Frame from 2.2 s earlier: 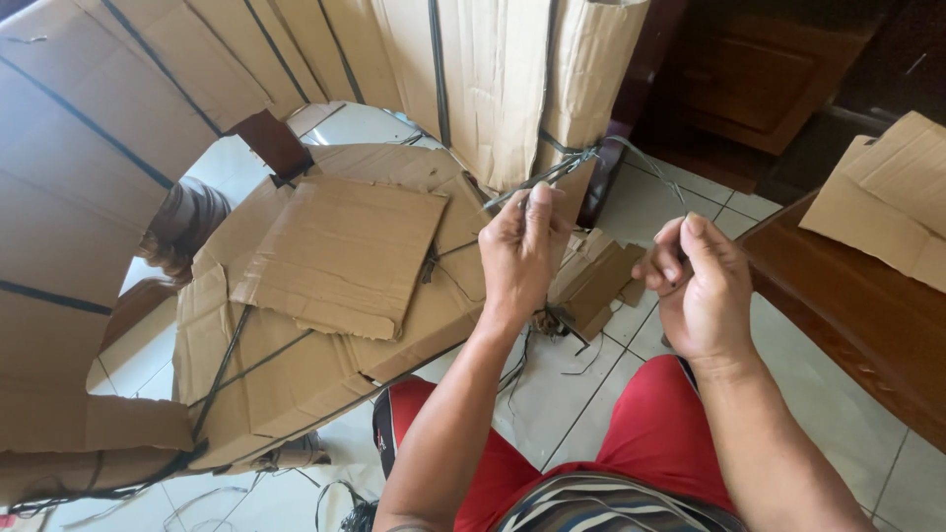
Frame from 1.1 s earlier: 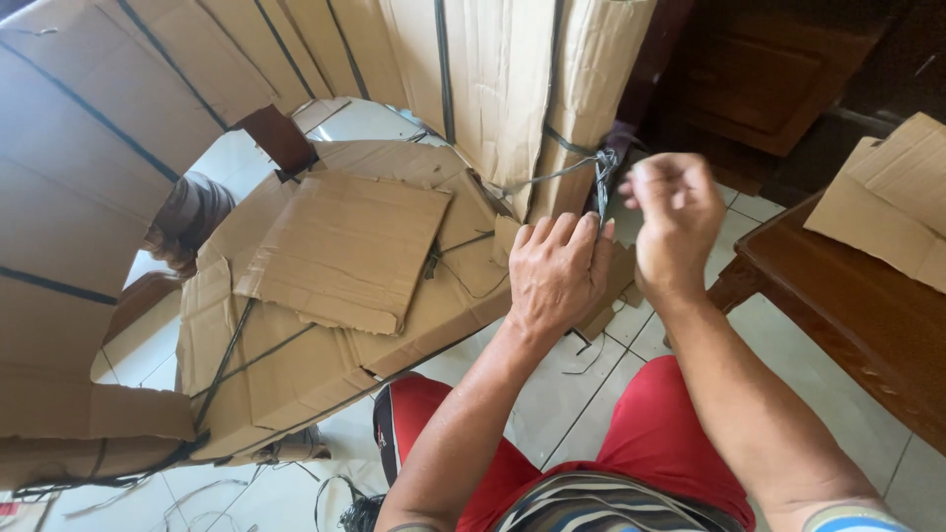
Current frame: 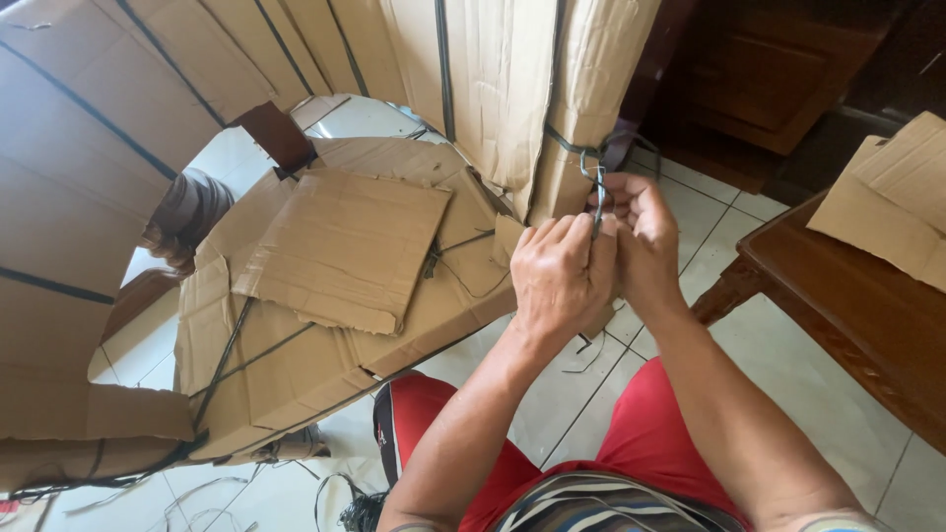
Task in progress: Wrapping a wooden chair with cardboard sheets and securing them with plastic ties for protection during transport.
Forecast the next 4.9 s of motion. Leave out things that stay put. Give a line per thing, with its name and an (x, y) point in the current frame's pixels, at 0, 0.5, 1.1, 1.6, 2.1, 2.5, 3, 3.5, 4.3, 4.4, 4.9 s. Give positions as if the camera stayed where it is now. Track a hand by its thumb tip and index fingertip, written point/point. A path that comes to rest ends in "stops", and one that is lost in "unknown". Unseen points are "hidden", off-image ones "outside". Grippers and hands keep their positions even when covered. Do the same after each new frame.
short black plastic tie: (597, 174) (594, 166) (597, 161) (593, 157) (613, 150) (577, 146) (583, 149) (580, 149) (590, 148) (590, 148) (582, 154)
left hand: (604, 227)/(595, 249) (579, 222)/(583, 192) (585, 222)/(596, 199) (548, 210)/(551, 200) (591, 194)/(596, 219) (538, 151)/(544, 189) (560, 168)/(533, 200) (594, 162)/(559, 189) (571, 156)/(570, 190) (573, 165)/(566, 190) (575, 190)/(582, 192)
right hand: (605, 214)/(604, 184) (653, 144)/(622, 146) (612, 183)/(593, 209) (624, 197)/(607, 232) (749, 102)/(732, 121) (634, 7)/(627, 29) (702, 33)/(698, 69) (618, 120)/(633, 120) (611, 182)/(592, 192) (610, 189)/(598, 197) (594, 222)/(579, 182)

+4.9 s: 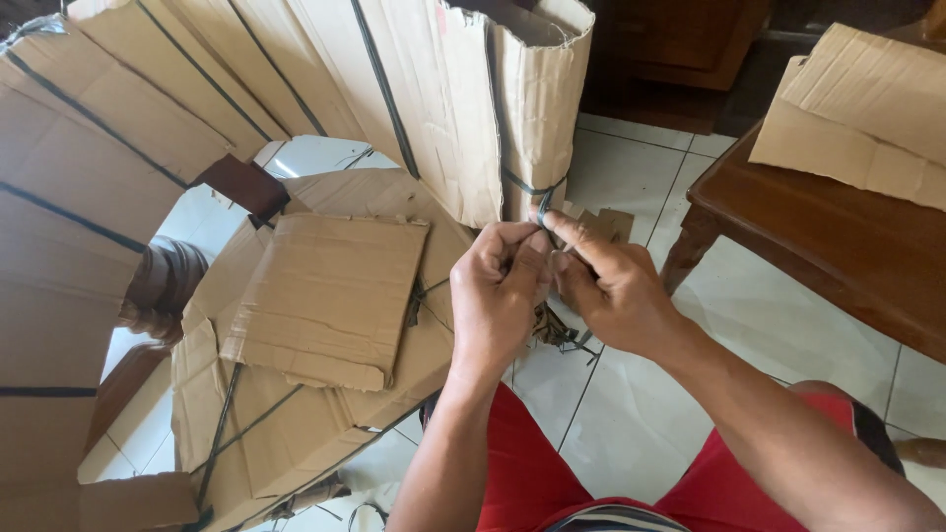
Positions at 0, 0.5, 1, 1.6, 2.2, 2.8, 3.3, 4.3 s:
left hand: (541, 239)/(550, 238) (546, 235)/(550, 240) (541, 235)/(540, 237) (537, 242)/(508, 220) (517, 261)/(510, 245) (508, 325)/(472, 296) (426, 389)/(401, 373) (419, 394)/(362, 357)
right hand: (570, 262)/(548, 222) (581, 246)/(528, 215) (589, 221)/(552, 204) (572, 225)/(550, 202) (613, 160)/(603, 166) (525, 296)/(541, 235) (520, 265)/(558, 228) (557, 333)/(578, 301)

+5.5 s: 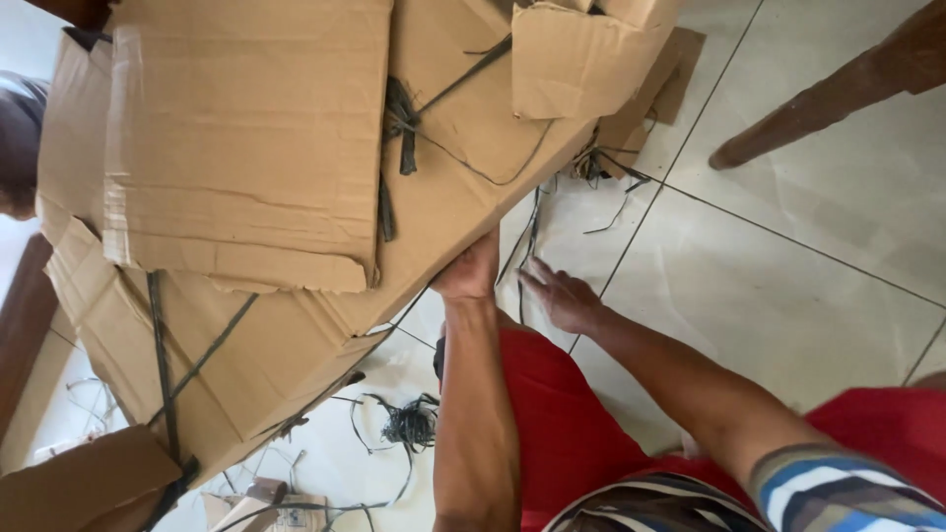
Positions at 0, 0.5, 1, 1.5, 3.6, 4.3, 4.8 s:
long black plastic string: (528, 244) (613, 258) (658, 235) (641, 262) (773, 194) (519, 473) (461, 399)
left hand: (404, 221)/(420, 189) (415, 221)/(431, 180) (475, 231)/(483, 211) (483, 228)/(486, 214) (413, 412)/(407, 372) (494, 405)/(511, 400) (333, 459)/(343, 439)
right hand: (545, 301)/(517, 274) (637, 327)/(635, 325) (680, 275)/(690, 259) (648, 275)/(645, 277) (835, 155)/(852, 124) (520, 411)/(475, 371) (561, 322)/(569, 340)

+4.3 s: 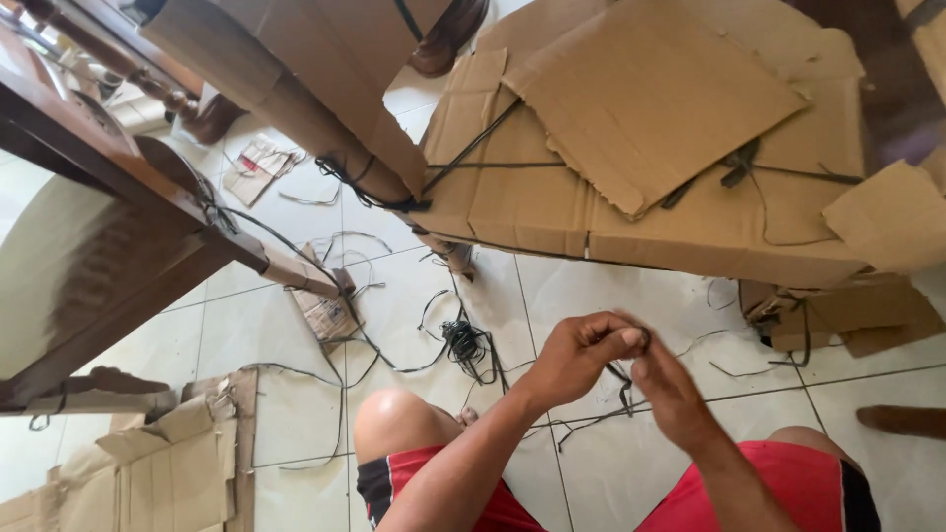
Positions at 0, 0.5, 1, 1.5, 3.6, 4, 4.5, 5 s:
long black plastic string: (621, 377) (587, 329) (637, 339) (756, 349) (686, 417) stops
left hand: (636, 337)/(639, 348) (493, 278)/(506, 276) (513, 323)/(510, 314) (420, 402)/(397, 385) outside (233, 513)/(262, 503) (173, 498)/(208, 494) outside
right hand: (638, 359)/(611, 324) (671, 366)/(660, 384) (704, 348)/(700, 362) (799, 374)/(801, 362) outside outside outside outside

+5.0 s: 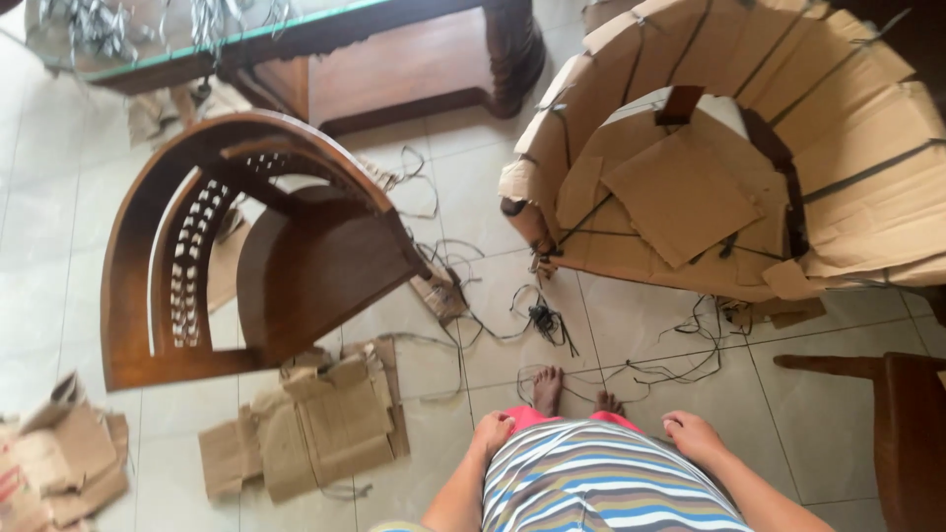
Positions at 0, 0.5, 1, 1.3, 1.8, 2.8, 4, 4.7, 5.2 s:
dark wooden chair with curved carved back: (266, 251) (266, 251) (266, 251) (266, 251) (266, 251) (106, 159) (223, 188) (209, 212) (248, 248)
left hand: (513, 419)/(513, 418) (518, 448)/(519, 445) (490, 454)/(494, 452) (443, 433)/(449, 430) (403, 446)/(410, 444) (135, 339)/(103, 350) (124, 276)/(103, 282) (347, 475)/(351, 474) (325, 470)/(333, 468)
right hand: (668, 423)/(661, 422) (677, 419)/(668, 419) (673, 422)/(667, 428) (607, 395)/(601, 400) (488, 337)/(485, 336) (331, 171)/(354, 166) (361, 195)/(382, 199) (357, 189)/(376, 181) (383, 202)/(394, 190)

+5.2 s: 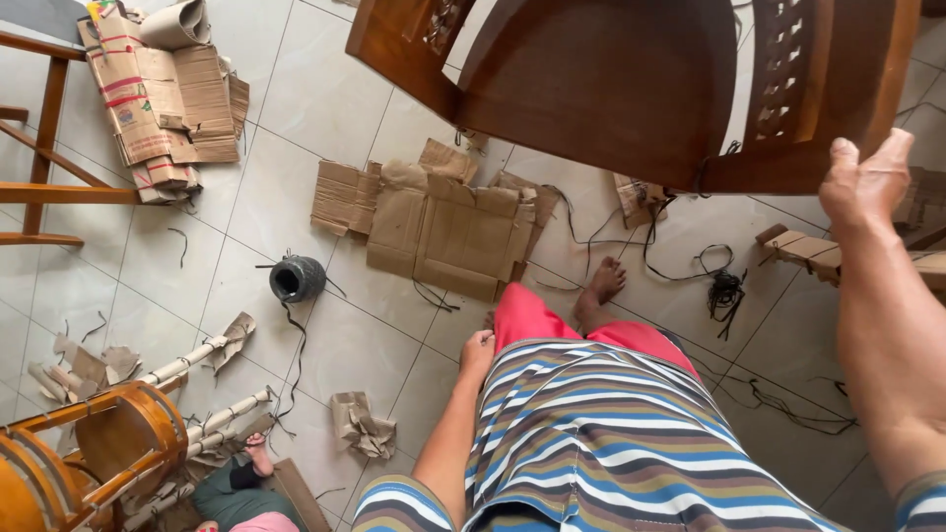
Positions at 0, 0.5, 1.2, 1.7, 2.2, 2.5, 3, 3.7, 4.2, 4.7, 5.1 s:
dark wooden chair with curved carved back: (613, 74) (488, 199) stops
plain torn brown cardboard sheet: (446, 233) (446, 233) (446, 233) (446, 233) (431, 231) (388, 234) (372, 240) (393, 263) stops
cardboard sheet with blue AQUA print: (538, 210) (538, 210) (538, 210) (538, 210) (538, 210) (538, 210) (467, 228) (498, 234) (516, 206) (513, 198) (596, 266)
left hand: (492, 336)/(492, 331) (397, 352)/(398, 347) (422, 365)/(404, 345) (425, 261)/(416, 253) (468, 245)/(449, 232) (430, 229)/(431, 223) (411, 222)/(408, 213) (493, 313)/(486, 274) (441, 243)/(445, 239) (469, 250)/(460, 233) (517, 303)/(533, 290)
right hand: (848, 141)/(882, 135) (746, 257)/(775, 244) (512, 376)/(521, 361) (519, 274)/(532, 267) (489, 247)/(491, 244) (474, 254)/(487, 243) (485, 254)/(490, 257) (530, 237)/(533, 242) (543, 258)/(549, 252) (499, 274)/(529, 258) (504, 274)/(533, 256)

